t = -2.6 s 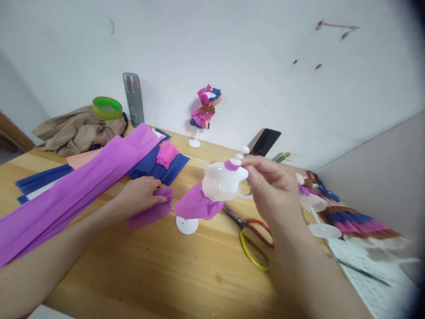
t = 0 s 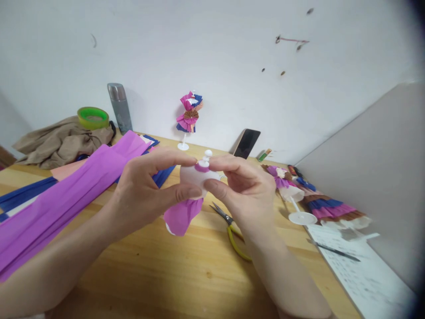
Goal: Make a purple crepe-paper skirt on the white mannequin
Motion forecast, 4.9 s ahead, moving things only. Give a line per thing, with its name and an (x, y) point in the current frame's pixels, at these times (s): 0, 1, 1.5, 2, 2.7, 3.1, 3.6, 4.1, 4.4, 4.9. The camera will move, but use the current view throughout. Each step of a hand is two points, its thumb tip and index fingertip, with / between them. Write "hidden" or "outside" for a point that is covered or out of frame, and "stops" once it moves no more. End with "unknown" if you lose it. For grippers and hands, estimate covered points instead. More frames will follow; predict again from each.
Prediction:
white mannequin with plain purple skirt: (189, 204) (164, 220) (165, 220) (165, 221) (164, 223) (165, 219) (166, 214) (173, 216) (184, 213) (190, 210)
left hand: (199, 188)/(200, 162) (171, 178)/(176, 178) (168, 182)/(170, 179) (171, 183)/(173, 181) (168, 184)/(181, 180) (165, 179)/(173, 176) (165, 171)/(176, 169) (187, 182)/(191, 176) (180, 179)/(200, 159) (191, 197)/(215, 173)
right hand: (204, 179)/(209, 168) (183, 207)/(180, 195) (183, 204)/(188, 217) (181, 208)/(186, 220) (179, 208)/(186, 217) (182, 209)/(188, 214) (185, 199)/(191, 208) (193, 207)/(198, 198) (207, 182)/(203, 186) (215, 176)/(207, 169)

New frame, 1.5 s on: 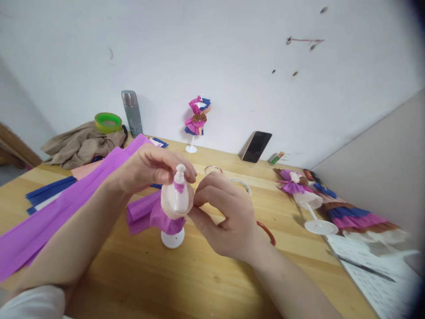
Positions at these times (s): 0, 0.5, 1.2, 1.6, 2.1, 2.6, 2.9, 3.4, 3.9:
white mannequin with plain purple skirt: (173, 217) (173, 218) (173, 220) (173, 217) (174, 212) (181, 213) (191, 211) (197, 209) (205, 214)
left hand: (176, 181)/(178, 179) (179, 182)/(181, 181) (177, 183)/(189, 180) (174, 179)/(181, 177) (174, 171)/(184, 170) (194, 182)/(199, 176) (188, 178)/(207, 160) (199, 197)/(222, 174) (204, 212)/(232, 177)
right hand: (190, 204)/(195, 216) (188, 207)/(193, 219) (187, 206)/(193, 216) (189, 208)/(195, 213) (192, 199)/(199, 207) (200, 206)/(205, 198) (214, 183)/(210, 186) (223, 178)/(214, 170) (225, 195)/(215, 183)

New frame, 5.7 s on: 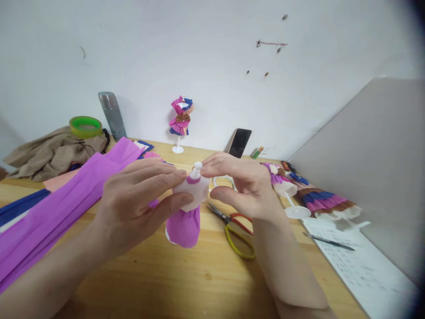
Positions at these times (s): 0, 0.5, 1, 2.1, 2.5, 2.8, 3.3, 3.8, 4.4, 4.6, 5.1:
white mannequin with plain purple skirt: (186, 214) (173, 205) (168, 207) (169, 212) (182, 210) (187, 220) (188, 217) (189, 216) (193, 222) stops
left hand: (189, 194)/(190, 183) (176, 167)/(180, 164) (178, 167)/(182, 166) (159, 159)/(163, 167) (166, 163)/(167, 163) (168, 174)/(169, 174) (174, 191)/(176, 188) (179, 187)/(180, 184) (182, 189)/(182, 189) (184, 188)/(183, 188) (181, 181)/(182, 181)
right hand: (206, 192)/(199, 180) (195, 180)/(194, 182) (190, 190)/(189, 189) (186, 250)/(181, 250) (180, 245)/(188, 255) (181, 245)/(192, 257) (199, 199)/(191, 203) (191, 190)/(182, 188) (185, 186)/(186, 189) (185, 186)/(186, 189) (189, 184)/(188, 186)

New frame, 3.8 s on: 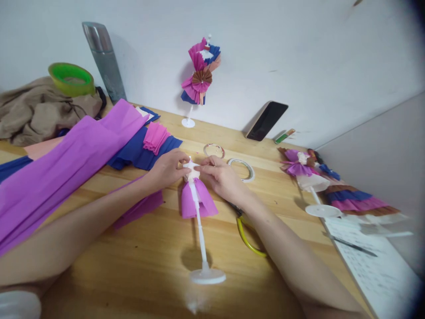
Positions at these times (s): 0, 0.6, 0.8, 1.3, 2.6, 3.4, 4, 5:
white mannequin with plain purple skirt: (197, 202) (200, 208) (199, 208) (199, 208) (203, 240) (203, 240) (198, 213) (199, 211)
small folded purple crepe-paper piece: (139, 204) (139, 204) (139, 204) (139, 204) (173, 204) (166, 190) (152, 182) (153, 182)
left hand: (187, 168)/(189, 165) (191, 171)/(191, 170) (193, 170)/(192, 170) (192, 163)/(191, 162) (166, 181)/(175, 181) (159, 188)/(162, 177) (153, 177)/(154, 168) (155, 178)/(156, 167)
right hand: (202, 173)/(191, 170) (194, 168)/(194, 170) (195, 167)/(195, 171) (200, 167)/(198, 168) (185, 214)/(203, 217) (210, 186)/(213, 190) (221, 222)/(224, 231) (222, 224)/(211, 232)

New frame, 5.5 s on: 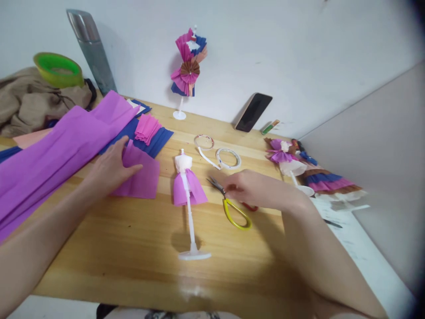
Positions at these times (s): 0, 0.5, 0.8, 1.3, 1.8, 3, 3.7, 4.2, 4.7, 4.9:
white mannequin with plain purple skirt: (187, 192) (187, 192) (188, 193) (194, 183) (197, 183) (198, 187) stops
scissors with red and yellow handles: (229, 198) (230, 199) (230, 198) (257, 196) (259, 230) (247, 226) (237, 222) stops
left hand: (144, 165)/(133, 141) (189, 229)/(177, 245) (200, 229)/(188, 245) (201, 227)/(186, 235) (196, 225)/(183, 235) (200, 227)/(186, 237) (206, 225)/(191, 243) (207, 226)/(191, 243) (205, 230)/(190, 245) (204, 229)/(189, 243)
right hand: (232, 194)/(234, 202) (236, 207)/(232, 198) (235, 206)/(231, 195) (255, 205)/(242, 186) (306, 262)/(230, 231) (267, 242)/(223, 230) (260, 231)/(212, 227) (254, 235)/(214, 228) (235, 232)/(215, 230) (231, 232)/(216, 231)

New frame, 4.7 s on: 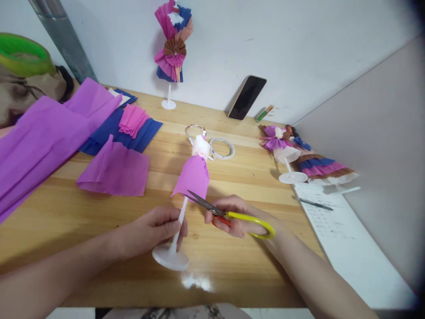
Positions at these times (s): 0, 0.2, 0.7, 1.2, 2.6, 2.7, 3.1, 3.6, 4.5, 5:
white mannequin with plain purple skirt: (189, 183) (188, 183) (186, 181) (187, 181) (169, 185) (169, 185) (169, 184) (169, 182) (168, 182) (167, 186)
scissors with red and yellow handles: (226, 215) (227, 216) (226, 216) (229, 217) (206, 186) (207, 186) (209, 186) (211, 185) (213, 184) (206, 186)
left hand: (194, 226)/(179, 241) (193, 224)/(179, 239) (189, 226)/(176, 237) (191, 227)/(176, 238) (177, 217)/(180, 234) (178, 216)/(179, 233) (180, 218)/(178, 236) (180, 218)/(177, 233) (181, 219)/(175, 234) (185, 228)/(179, 243)
right hand: (224, 225)/(207, 223) (222, 226)/(208, 224) (221, 230)/(211, 223) (221, 222)/(212, 223) (196, 192)/(198, 171) (196, 192)/(199, 169) (197, 193)/(203, 171) (203, 188)/(205, 173) (203, 186)/(206, 175) (196, 192)/(201, 177)

